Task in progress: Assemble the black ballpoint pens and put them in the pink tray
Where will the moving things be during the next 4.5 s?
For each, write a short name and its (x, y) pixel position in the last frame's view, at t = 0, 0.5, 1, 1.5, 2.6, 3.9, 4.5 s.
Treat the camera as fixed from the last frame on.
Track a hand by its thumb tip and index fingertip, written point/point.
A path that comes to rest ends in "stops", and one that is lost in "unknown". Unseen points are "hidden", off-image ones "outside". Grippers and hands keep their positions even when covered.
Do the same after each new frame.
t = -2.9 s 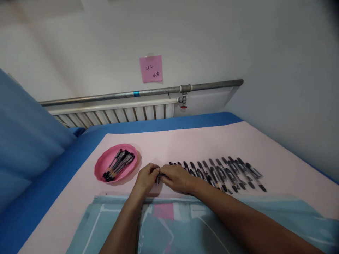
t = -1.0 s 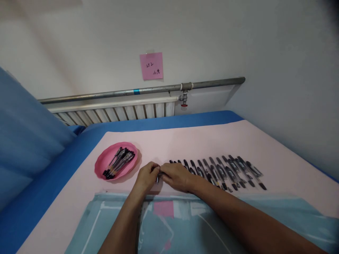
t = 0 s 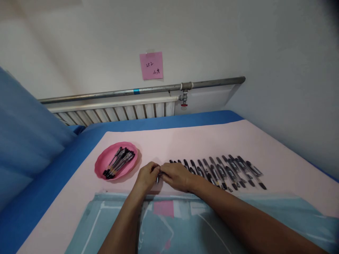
black ballpoint pen: (162, 172) (162, 172) (162, 172) (162, 173) (162, 173) (169, 158) (169, 159)
clear and black pen cap: (158, 179) (158, 179) (158, 179) (158, 179) (158, 179) (162, 176) (154, 164)
left hand: (159, 167)/(161, 170) (159, 167)/(161, 170) (158, 167)/(161, 170) (158, 167)/(161, 171) (157, 163)/(155, 170) (165, 179)/(161, 177) (157, 161)/(155, 162)
right hand: (163, 175)/(162, 175) (163, 175)/(161, 175) (163, 175)/(162, 174) (163, 175)/(161, 174) (163, 175)/(163, 175) (169, 161)/(171, 163) (170, 161)/(170, 163)

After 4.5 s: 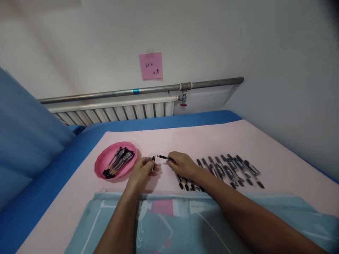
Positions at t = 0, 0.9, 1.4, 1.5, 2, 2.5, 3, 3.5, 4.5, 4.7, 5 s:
black ballpoint pen: (168, 159) (164, 164) (160, 165) (159, 164) (160, 162) (161, 163) (161, 162) (160, 162) (117, 148) (116, 151) (117, 156)
clear and black pen cap: (154, 163) (145, 155) (152, 158) (154, 159) (157, 158) (159, 159) (160, 159) (160, 159) (119, 144) (118, 147) (119, 152)
left hand: (156, 160)/(154, 161) (149, 154)/(145, 155) (156, 157)/(152, 155) (160, 158)/(156, 158) (161, 162)/(162, 161) (162, 163)/(162, 169) (162, 162)/(161, 169) (162, 162)/(161, 170) (119, 150)/(119, 148) (114, 153)/(115, 152) (115, 158)/(116, 157)
right hand: (169, 161)/(169, 162) (164, 167)/(164, 169) (161, 171)/(161, 174) (160, 171)/(160, 174) (156, 170)/(154, 170) (156, 171)/(153, 171) (155, 172)/(153, 172) (156, 172)/(154, 172) (159, 176)/(159, 179) (159, 177)/(159, 180) (161, 171)/(159, 174)

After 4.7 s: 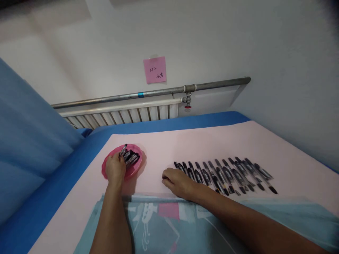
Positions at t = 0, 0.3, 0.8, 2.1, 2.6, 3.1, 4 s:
black ballpoint pen: (122, 153) (123, 158) (119, 167) hidden hidden hidden hidden
black pen barrel: (177, 166) (177, 166) (177, 166) (202, 159) (226, 154) (218, 158) (201, 176)
thin black ink refill: hidden hidden (181, 177) (185, 170) (181, 171) (176, 166) (172, 153)
left hand: (121, 155)/(121, 154) (121, 160)/(122, 159) (134, 153)/(133, 151) (188, 177)/(188, 181) (184, 175)/(180, 178) (174, 176)/(173, 179) (181, 162)/(177, 160)
right hand: (165, 180)/(165, 183) (167, 173)/(165, 176) (193, 161)/(191, 164) (191, 166)/(190, 171) (202, 157)/(202, 163) (196, 161)/(199, 168) (185, 178)/(180, 174)

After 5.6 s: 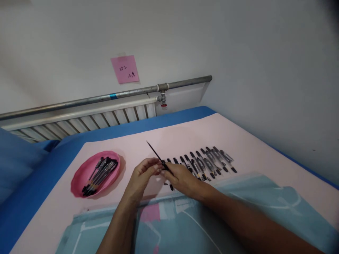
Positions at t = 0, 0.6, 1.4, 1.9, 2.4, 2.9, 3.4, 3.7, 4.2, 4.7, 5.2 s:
thin black ink refill: (156, 153) (166, 162) (161, 170) hidden hidden hidden hidden hidden hidden hidden hidden
left hand: (159, 166)/(160, 162) (167, 184)/(170, 179) (156, 163)/(156, 162) (158, 164)/(158, 163) (160, 165)/(160, 165) (161, 164)/(159, 168) (161, 165)/(160, 168) (161, 164)/(162, 166) stops
right hand: (162, 171)/(161, 172) (164, 168)/(165, 172) (160, 178)/(159, 178) (160, 176)/(158, 176) (159, 173)/(159, 176) (159, 174)/(161, 179) (160, 175)/(160, 179) stops

